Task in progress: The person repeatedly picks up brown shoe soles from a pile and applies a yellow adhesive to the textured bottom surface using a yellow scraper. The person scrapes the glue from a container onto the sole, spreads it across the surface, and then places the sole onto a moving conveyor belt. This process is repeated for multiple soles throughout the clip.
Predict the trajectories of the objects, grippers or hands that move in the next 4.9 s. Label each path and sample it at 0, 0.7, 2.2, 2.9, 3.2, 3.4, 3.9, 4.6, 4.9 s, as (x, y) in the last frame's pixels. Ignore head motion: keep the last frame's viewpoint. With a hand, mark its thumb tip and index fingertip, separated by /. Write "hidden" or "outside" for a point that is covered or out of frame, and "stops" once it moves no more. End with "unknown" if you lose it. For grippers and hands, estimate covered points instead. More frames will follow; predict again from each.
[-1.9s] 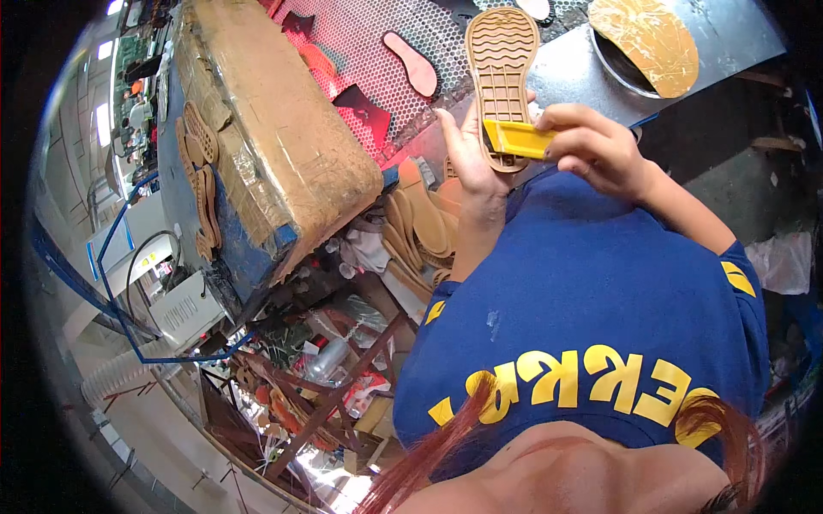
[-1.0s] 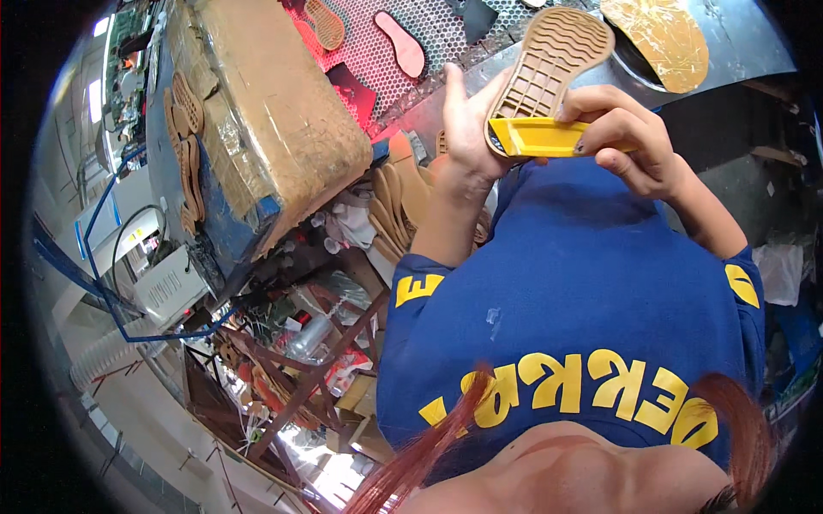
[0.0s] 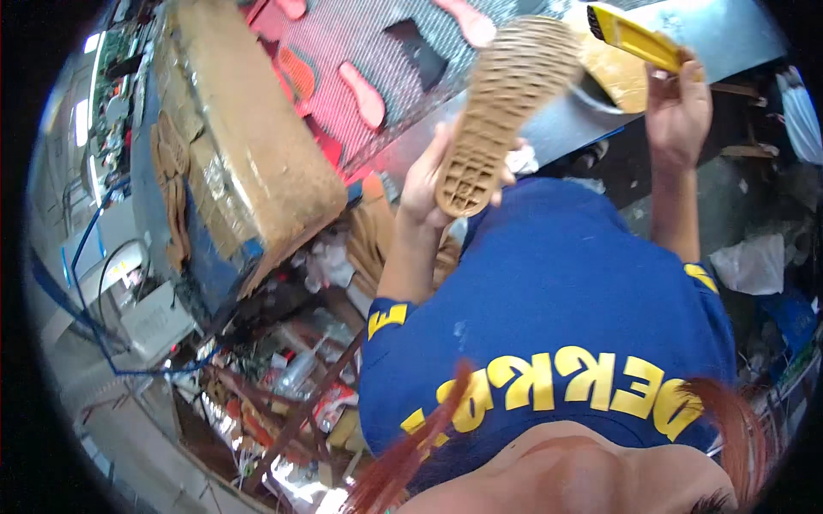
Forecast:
yellow glue scraper brush: (638, 40) (593, 84) (527, 93) (485, 126) (473, 119) (444, 159) (444, 164) (440, 170) (444, 187)
brown rubber shoe sole: (499, 113) (426, 137) (456, 159) (445, 128) (444, 124) (442, 114) (456, 109) (473, 120) (467, 127)
left hand: (429, 120)/(493, 109) (460, 154)/(397, 109) (494, 211)/(387, 157) (493, 154)/(403, 114) (498, 155)/(398, 124) (379, 131)/(407, 83) (460, 125)/(414, 87) (507, 184)/(419, 95) (503, 194)/(418, 98)
right hand: (694, 66)/(677, 44) (591, 92)/(587, 82) (563, 125)/(553, 97) (510, 172)/(517, 138) (496, 161)/(503, 130) (473, 213)/(476, 173) (485, 205)/(483, 171) (503, 181)/(498, 173) (506, 184)/(498, 189)

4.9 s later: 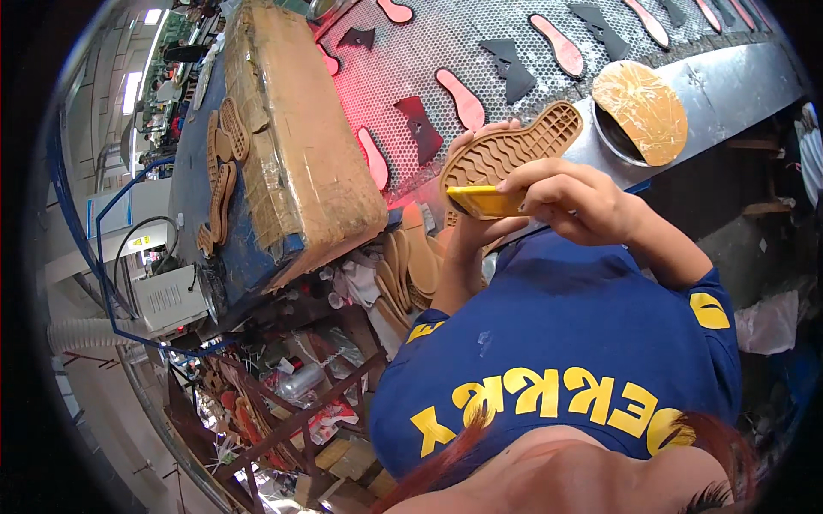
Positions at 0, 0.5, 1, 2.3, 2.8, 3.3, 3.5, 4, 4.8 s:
yellow glue scraper brush: (489, 202) (511, 177) (521, 107) (505, 200) (602, 130) (632, 153) (642, 154) (641, 150) (629, 142)
brown rubber shoe sole: (512, 157) (506, 157) (478, 172) (445, 184) (492, 140) (384, 63) stops
brown rubber shoe sole: hidden hidden hidden hidden hidden hidden hidden (453, 266) (434, 211)
left hand: (535, 219)/(474, 130) (522, 214)/(464, 124) (411, 125)/(465, 92) (449, 112)/(505, 104) (466, 117)/(492, 101) (465, 102)/(465, 97) (484, 231)/(454, 194) (466, 273)/(435, 237) (413, 206)/(407, 191)
right hand: (539, 206)/(533, 206) (564, 179)/(558, 176) (542, 115)/(546, 91) (499, 208)/(481, 201) (591, 137)/(592, 119) (622, 153)/(622, 140) (637, 152)/(634, 142) (633, 149)/(630, 138) (627, 145)/(623, 135)

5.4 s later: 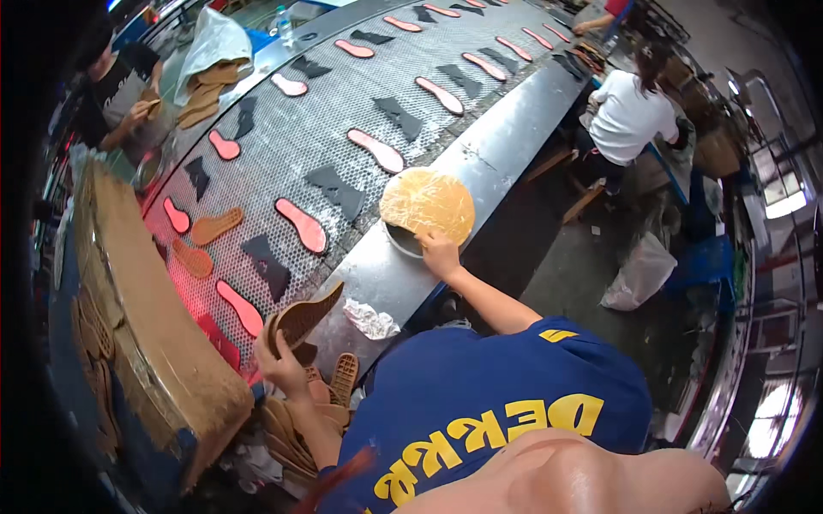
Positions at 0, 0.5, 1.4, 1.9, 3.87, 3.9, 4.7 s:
yellow glue scraper brush: (422, 235) (414, 240) (427, 236) (416, 217) (390, 305) (390, 311) (338, 361)
brown rubber shoe sole: (306, 315) (330, 335) (308, 320) (350, 284) (368, 280) (368, 280) (325, 315)
brown rubber shoe sole: (296, 337) (320, 346) (320, 348) (294, 348) stops
left hand: (280, 329)/(270, 321) (296, 306)/(291, 300) (303, 339)/(310, 320) (328, 305)/(357, 285) (317, 296)/(363, 269) (316, 297)/(361, 268) (287, 329)/(323, 309)
right hand: (425, 241)/(419, 238) (419, 245)/(411, 242) (425, 235)/(425, 228) (422, 213)/(420, 204) (390, 318)/(396, 300) (391, 327)/(396, 308) (342, 376)/(347, 361)

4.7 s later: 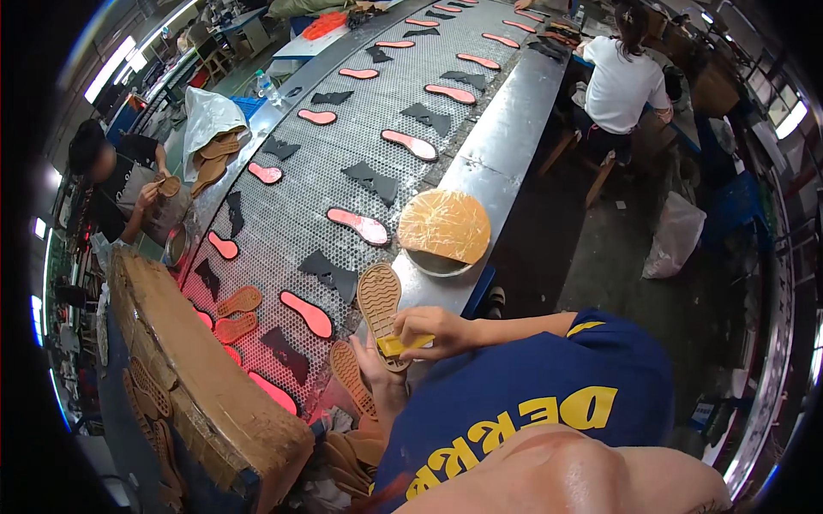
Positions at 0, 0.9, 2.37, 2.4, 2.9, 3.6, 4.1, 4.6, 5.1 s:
yellow glue scraper brush: (403, 343) (412, 331) (454, 245) (460, 238) (469, 220) (478, 210) (476, 211) (469, 214) (470, 226)
brown rubber shoe sole: (383, 315) (395, 315) (410, 290) (412, 288) (424, 286) (423, 272) (439, 246) (431, 290) (415, 279)
left hand: (348, 335)/(380, 310) (365, 329)/(392, 311) (386, 301)/(414, 283) (387, 300)/(415, 281) (410, 301)/(427, 281) (406, 279)/(427, 264) (421, 255)/(443, 241) (417, 299)/(433, 281) (405, 302)/(418, 277)
right hand: (408, 358)/(412, 341) (418, 345)/(420, 328) (455, 255)/(458, 244) (459, 249)/(462, 237) (469, 224)/(464, 221) (476, 212)/(472, 204) (479, 215)/(473, 213) (477, 219)/(468, 216) (475, 232)/(468, 227)

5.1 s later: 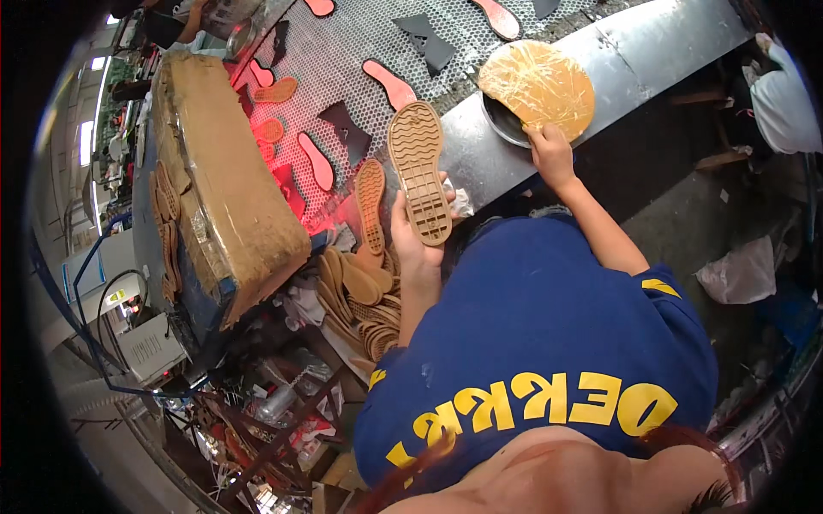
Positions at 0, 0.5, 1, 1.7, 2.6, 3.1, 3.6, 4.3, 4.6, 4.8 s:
yellow glue scraper brush: (532, 130) (516, 126) (449, 203) (451, 228) (467, 244) (540, 93) (514, 129) (429, 136) (420, 142) (405, 165)
brown rubber shoe sole: (420, 172) (409, 163) (424, 168) (430, 183) (465, 210) (419, 172) (367, 215) (362, 212) (367, 215) (372, 212)
left hand: (397, 193)/(425, 170) (369, 186)/(407, 154) (397, 183)/(427, 155) (391, 192)/(435, 166) (405, 188)/(475, 187) (417, 197)/(421, 167) (419, 210)/(349, 180) (408, 218)/(363, 176) (419, 225)/(374, 169) (424, 213)/(375, 169)
right hand: (534, 139)/(528, 130) (520, 123)/(514, 117) (474, 230)/(470, 196) (479, 245)/(471, 225) (505, 217)/(506, 219) (558, 88)/(552, 81) (516, 135)/(509, 129) (457, 147)/(450, 138) (440, 158)/(436, 144) (429, 188)/(425, 170)

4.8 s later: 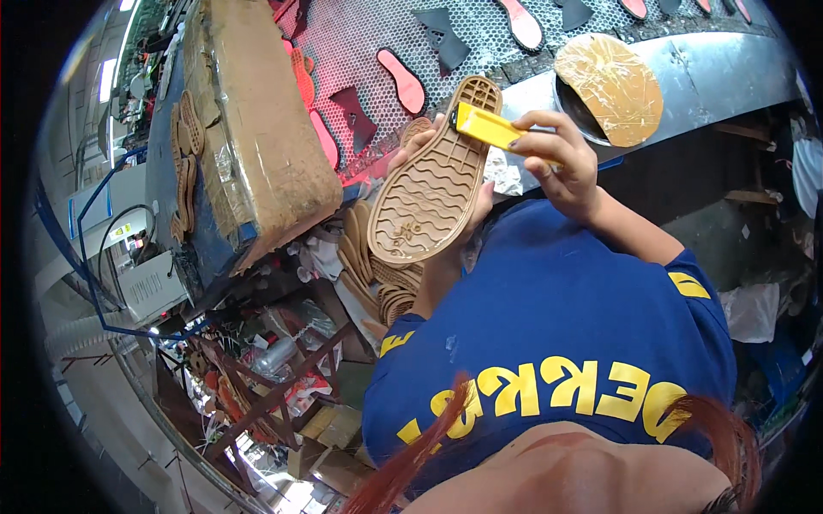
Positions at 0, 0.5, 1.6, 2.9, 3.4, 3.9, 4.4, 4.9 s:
yellow glue scraper brush: (496, 131) (452, 179) (459, 207) (476, 118) (460, 149) (552, 75) (624, 83) (616, 95)
brown rubber shoe sole: (440, 175) (450, 154) (481, 157) (464, 156) (475, 148) (448, 152) (402, 112) (335, 26)
brown rubber shoe sole: (414, 139) (414, 139) (414, 139) (414, 139) (414, 139) (414, 139) (414, 139) (405, 161)
left hand: (495, 186)/(453, 127) (407, 131)/(434, 106) (458, 154)/(459, 118) (410, 119)/(479, 101) (418, 111)/(474, 93) (379, 137)/(414, 103) (353, 123)/(371, 94) (443, 171)/(408, 150)
right hand: (520, 163)/(517, 142) (473, 237)/(472, 202) (500, 259)/(490, 219) (504, 115)/(489, 104) (497, 145)/(473, 140) (580, 73)/(570, 54) (647, 94)/(639, 81) (631, 94)/(627, 84)

